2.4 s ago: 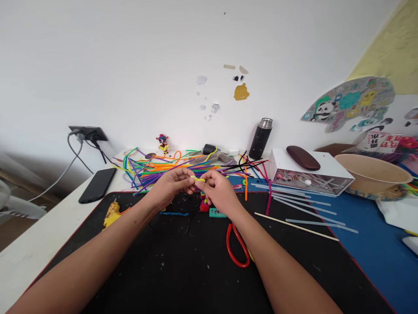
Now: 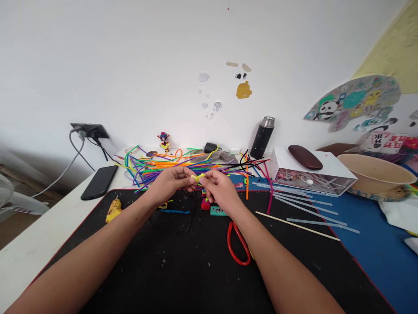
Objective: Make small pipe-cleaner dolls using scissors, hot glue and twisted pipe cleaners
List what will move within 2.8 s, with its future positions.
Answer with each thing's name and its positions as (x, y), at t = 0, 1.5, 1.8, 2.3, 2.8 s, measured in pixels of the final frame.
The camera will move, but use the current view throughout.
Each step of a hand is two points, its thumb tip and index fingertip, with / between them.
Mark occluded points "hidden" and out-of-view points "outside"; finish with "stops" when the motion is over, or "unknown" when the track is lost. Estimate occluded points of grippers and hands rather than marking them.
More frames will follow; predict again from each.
small yellow twisted pipe-cleaner piece: (198, 178) (198, 177) (199, 176) (215, 164) (212, 166)
left hand: (199, 181)/(195, 179) (199, 179)/(195, 178) (198, 178)/(196, 175) (197, 181)/(198, 180) (205, 185)/(208, 182)
right hand: (198, 177)/(202, 181) (198, 175)/(201, 181) (202, 171)/(204, 179) (217, 161)/(220, 170) (214, 163)/(217, 173)

